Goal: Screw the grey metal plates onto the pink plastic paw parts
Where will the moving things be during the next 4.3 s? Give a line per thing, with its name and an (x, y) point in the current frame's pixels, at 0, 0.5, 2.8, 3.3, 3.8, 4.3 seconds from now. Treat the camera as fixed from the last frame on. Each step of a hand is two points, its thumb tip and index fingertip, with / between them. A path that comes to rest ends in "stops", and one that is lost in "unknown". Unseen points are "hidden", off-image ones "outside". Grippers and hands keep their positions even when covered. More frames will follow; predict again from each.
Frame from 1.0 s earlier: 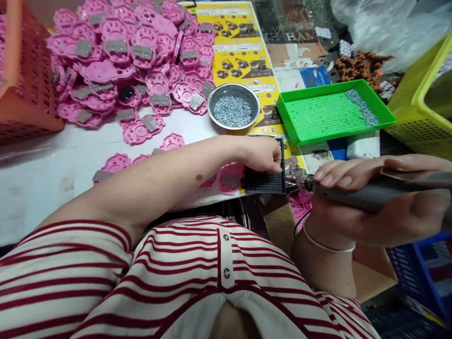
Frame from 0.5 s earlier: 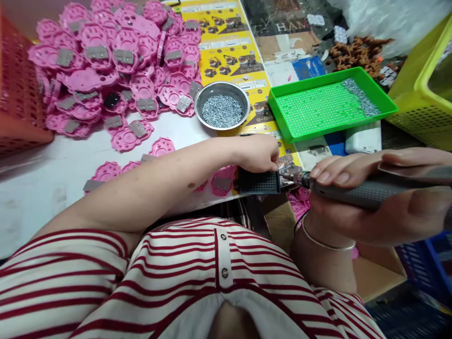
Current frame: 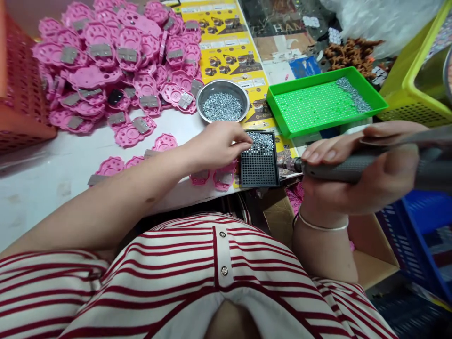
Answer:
grey electric screwdriver: (371, 167) (279, 164) hidden hidden (215, 147) (317, 132)
left hand: (249, 144)/(252, 147) (205, 178)/(199, 157) (209, 174)/(204, 163) (207, 171)/(204, 164) (210, 175)/(205, 164) (207, 179)/(205, 167)
right hand: (391, 143)/(374, 132) (293, 137)/(275, 129) unknown

